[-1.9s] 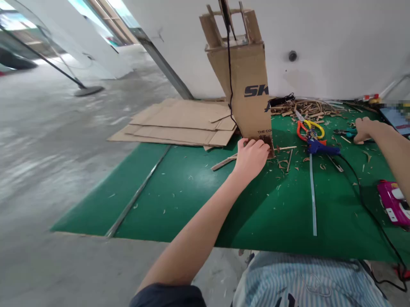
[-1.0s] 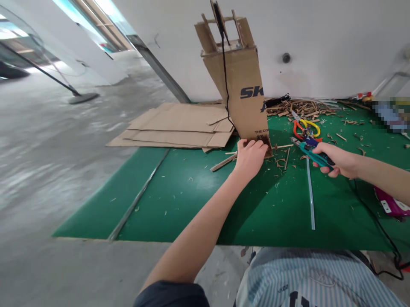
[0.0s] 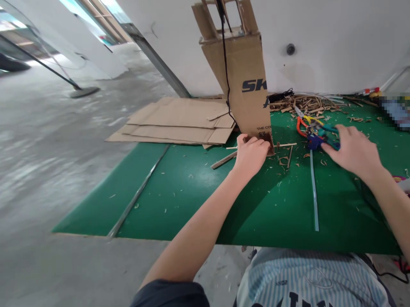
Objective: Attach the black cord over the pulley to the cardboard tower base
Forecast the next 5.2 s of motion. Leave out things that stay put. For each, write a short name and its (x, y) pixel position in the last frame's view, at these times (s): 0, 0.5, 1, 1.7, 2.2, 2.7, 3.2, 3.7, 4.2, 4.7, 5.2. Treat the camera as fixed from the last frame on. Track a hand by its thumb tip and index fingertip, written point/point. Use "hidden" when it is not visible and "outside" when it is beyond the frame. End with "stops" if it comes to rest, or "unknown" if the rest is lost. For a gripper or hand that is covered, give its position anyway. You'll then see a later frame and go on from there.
teal-handled cutting pliers: (328, 135) (347, 134) (353, 139) stops
blue hot glue gun: (316, 142) (316, 142) (319, 142) (293, 164) stops
right hand: (323, 144)/(336, 129) (338, 141)/(348, 137) (334, 148)/(334, 142) (312, 167)/(299, 157) stops

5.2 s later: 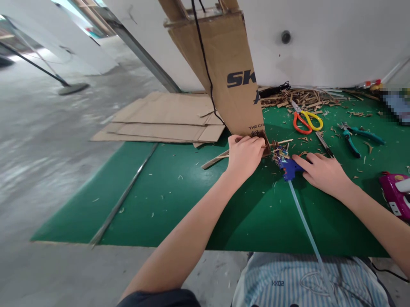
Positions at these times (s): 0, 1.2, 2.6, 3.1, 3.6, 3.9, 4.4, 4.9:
blue hot glue gun: (289, 166) (291, 165) (291, 167) (290, 167) (308, 151) (293, 167) (292, 168) (292, 173)
right hand: (307, 167)/(295, 157) (308, 167)/(295, 157) (308, 166)/(296, 157) (308, 167)/(295, 157) (323, 156)/(313, 143) (310, 167)/(297, 157) (309, 167)/(297, 158) (308, 170)/(294, 162)

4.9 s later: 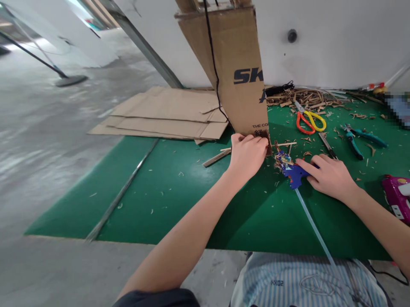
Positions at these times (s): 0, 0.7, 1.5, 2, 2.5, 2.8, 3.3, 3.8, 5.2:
teal-handled cutting pliers: (357, 137) (357, 137) (357, 137) (363, 135) (360, 126) (356, 127) (295, 153) (291, 143) (293, 146)
blue hot glue gun: (294, 173) (315, 129) (315, 122) stops
cardboard tower with pulley: (234, 74) (235, 74) (238, 77) (238, 75) (237, 75) (228, 69) (234, 64) (237, 68) (238, 74)
left hand: (262, 146)/(264, 153) (260, 144)/(264, 150) (263, 145)/(262, 150) (261, 142)/(261, 148) (262, 141)/(262, 146) (256, 138)/(263, 143) (256, 138)/(264, 141) (258, 141)/(265, 145) (258, 145)/(265, 149)
right hand: (310, 170)/(297, 162) (326, 136)/(324, 124) (321, 131)/(328, 117) (342, 135)/(354, 128) (352, 120)/(352, 122) (354, 113)/(321, 129) (283, 153)/(284, 155) (280, 147)/(283, 151) (277, 151)/(284, 157)

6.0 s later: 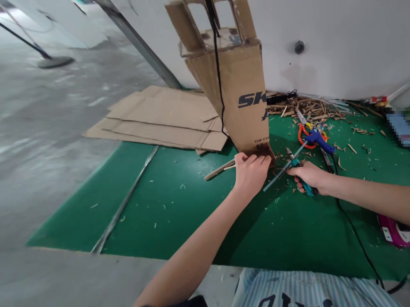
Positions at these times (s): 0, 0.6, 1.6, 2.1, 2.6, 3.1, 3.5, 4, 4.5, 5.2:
teal-handled cutting pliers: (300, 171) (302, 169) (311, 157) (351, 159) (354, 161) stops
cardboard tower with pulley: (238, 96) (234, 96) (244, 98) (238, 104) (245, 106) stops
black cord: (220, 90) (220, 90) (220, 90) (220, 90) (220, 90) (189, 96) (207, 82) (315, 66) (309, 93) (252, 119)
left hand: (261, 160)/(267, 163) (266, 159)/(266, 164) (263, 164)/(267, 169) (265, 166)/(269, 171) (243, 143)/(230, 135) (218, 147)/(215, 162) (179, 79)/(189, 148) (280, 176)/(268, 188) unknown
right hand: (286, 172)/(293, 174) (302, 175)/(302, 165) (307, 162)/(312, 153) (341, 159)/(351, 156) (312, 173)/(310, 160) (293, 194)/(286, 186) (253, 165)/(249, 147) (363, 92)/(355, 102) (314, 149)/(313, 142) (285, 181)/(281, 178)

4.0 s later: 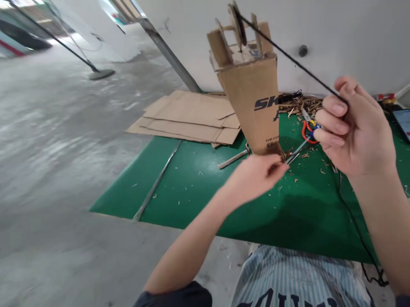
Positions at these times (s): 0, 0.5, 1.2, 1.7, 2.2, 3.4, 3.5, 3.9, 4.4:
cardboard tower with pulley: (255, 101) (255, 101) (255, 101) (255, 101) (255, 101) (255, 101) (255, 101) (252, 109) (255, 106)
black cord: (298, 64) (297, 86) (255, 111) (271, 106) (270, 108) (282, 89) (278, 93) (270, 99) (276, 99)
right hand: (334, 81)/(331, 91) (306, 136)/(308, 131) (284, 168)/(282, 167) (288, 174)/(288, 178) (288, 173)/(288, 173) (317, 157)/(319, 148) (313, 161)/(314, 152) (302, 154)/(293, 148) (311, 158)/(305, 146)

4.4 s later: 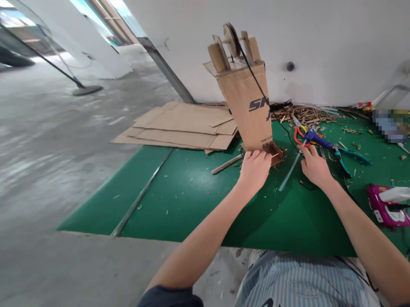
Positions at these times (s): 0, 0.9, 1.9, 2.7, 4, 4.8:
black cord: (268, 104) (258, 106) (259, 101) (256, 103) stops
left hand: (267, 161)/(269, 161) (275, 163)/(273, 166) (273, 163)/(270, 161) (269, 159)/(268, 162) stops
right hand: (304, 159)/(298, 148) (274, 177)/(274, 180) (278, 159)/(273, 158) (274, 164)/(276, 166) (276, 158)/(273, 157) (274, 158)/(274, 157)

